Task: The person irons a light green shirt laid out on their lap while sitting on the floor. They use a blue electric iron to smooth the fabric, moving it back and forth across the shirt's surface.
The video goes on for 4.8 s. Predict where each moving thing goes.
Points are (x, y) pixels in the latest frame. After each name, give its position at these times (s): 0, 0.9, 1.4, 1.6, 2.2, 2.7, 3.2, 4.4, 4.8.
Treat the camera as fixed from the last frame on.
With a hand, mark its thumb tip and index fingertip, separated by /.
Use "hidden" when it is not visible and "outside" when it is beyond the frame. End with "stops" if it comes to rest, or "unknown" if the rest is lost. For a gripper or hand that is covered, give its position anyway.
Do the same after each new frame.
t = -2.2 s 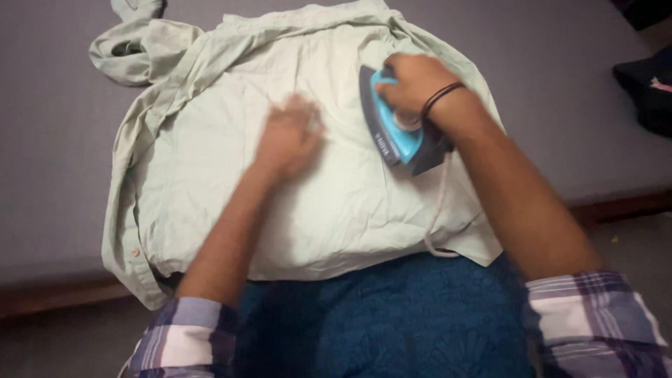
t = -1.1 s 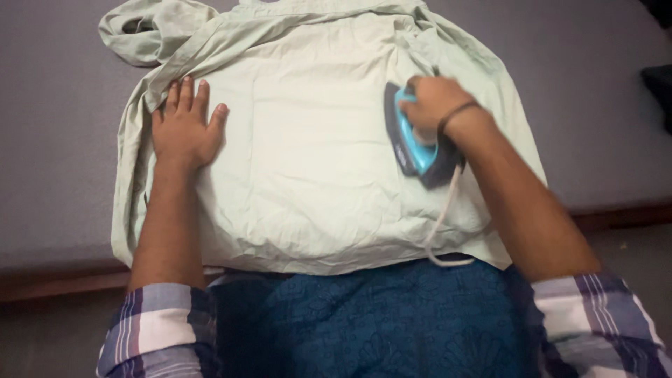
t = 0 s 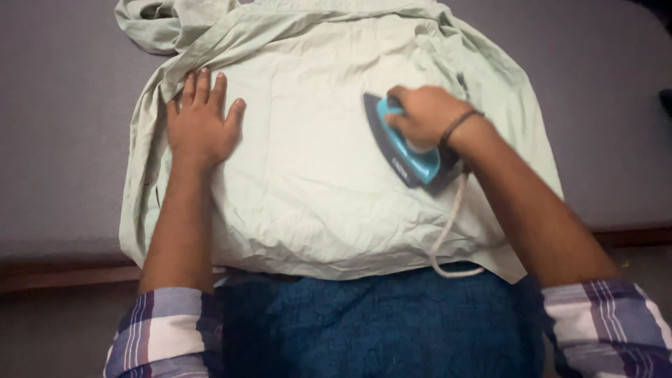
blue and gray electric iron: (410, 145) (383, 143) (374, 108) (375, 129) (348, 103) (352, 144) (325, 111) (347, 162) (351, 123)
right hand: (392, 116)/(394, 95) (375, 107)/(385, 96) (367, 68)/(377, 60) (366, 89)/(377, 81) (334, 63)/(344, 65) (335, 111)/(343, 100) (314, 76)/(319, 70) (327, 138)/(324, 116) (332, 98)/(328, 74)

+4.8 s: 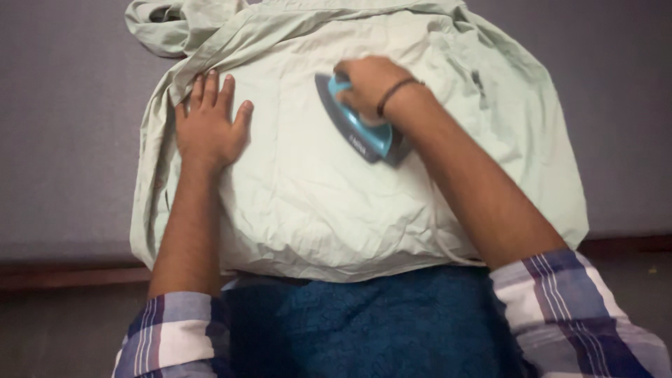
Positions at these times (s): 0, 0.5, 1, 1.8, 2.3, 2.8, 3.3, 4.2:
blue and gray electric iron: (360, 122) (395, 146) (382, 92) (421, 107) (427, 84) (453, 118) (449, 90) (450, 95)
right hand: (340, 97)/(337, 72) (369, 125)/(373, 101) (358, 73)/(364, 47) (397, 86)/(404, 62) (403, 60)/(413, 40) (432, 93)/(444, 74) (431, 61)/(447, 46) (429, 62)/(448, 51)

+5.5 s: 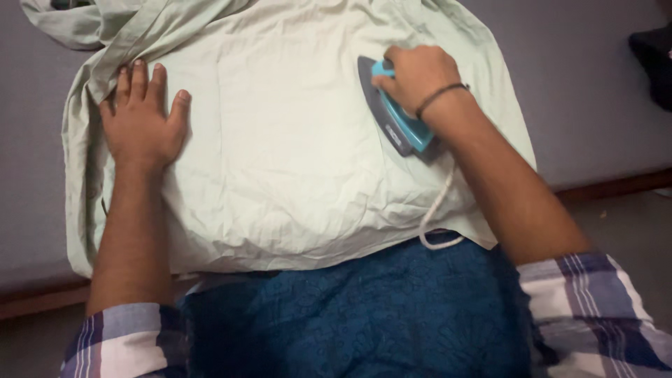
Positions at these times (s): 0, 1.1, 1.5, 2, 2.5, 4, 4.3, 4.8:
blue and gray electric iron: (398, 108) (393, 138) (358, 132) (383, 158) (329, 119) (314, 126) (303, 116) (292, 52)
right hand: (374, 80)/(392, 64) (368, 114)/(380, 94) (332, 104)/(346, 86) (358, 137)/(370, 116) (303, 93)/(317, 78) (282, 103)/(294, 86) (274, 92)/(287, 75) (260, 19)/(275, 4)

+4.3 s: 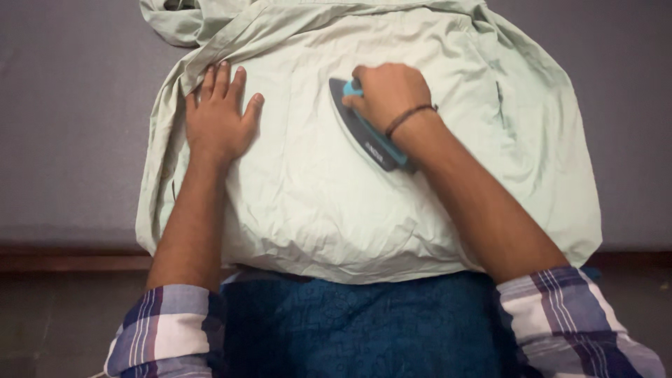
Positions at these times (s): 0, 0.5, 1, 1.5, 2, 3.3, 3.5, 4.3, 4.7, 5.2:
blue and gray electric iron: (371, 126) (366, 64) (355, 138) (339, 84) (344, 159) (354, 118) (353, 101) (403, 204) (333, 199) (382, 207)
right hand: (347, 100)/(361, 86) (343, 32)/(359, 19) (330, 115)/(340, 97) (314, 57)/(328, 41) (321, 140)/(331, 121) (329, 90)/(345, 77) (325, 72)/(340, 59) (384, 201)/(380, 174) (315, 200)/(313, 180) (364, 213)/(356, 185)

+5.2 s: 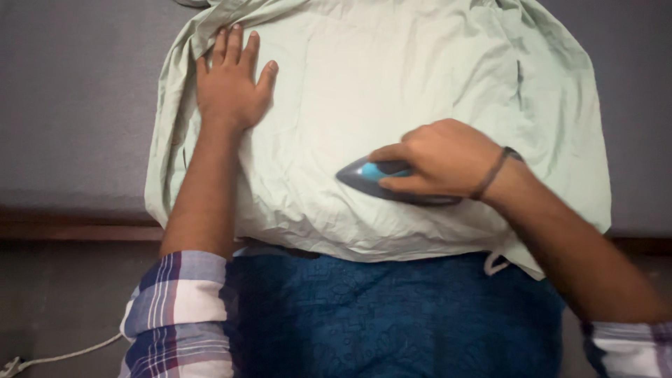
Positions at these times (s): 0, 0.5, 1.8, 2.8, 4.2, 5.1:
blue and gray electric iron: (400, 180) (392, 193) (354, 150) (358, 106) (502, 165) (551, 153)
right hand: (382, 186)/(372, 156) (374, 197)/(367, 173) (333, 138)/(335, 120) (338, 82)/(342, 63) (486, 117)/(503, 106) (537, 105)/(556, 94)

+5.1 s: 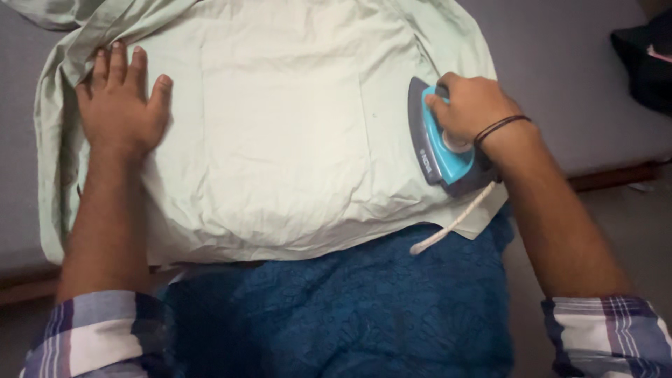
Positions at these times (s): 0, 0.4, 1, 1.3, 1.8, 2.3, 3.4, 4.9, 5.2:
blue and gray electric iron: (449, 140) (460, 106) (454, 155) (422, 133) (424, 128) (400, 82) (397, 78) (413, 107) (410, 80)
right hand: (429, 98)/(445, 86) (449, 60)/(466, 57) (431, 114)/(442, 98) (399, 90)/(413, 78) (400, 85)/(414, 73) (380, 36)/(394, 32) (377, 28)/(389, 34) (387, 57)/(393, 40) (392, 36)/(403, 41)

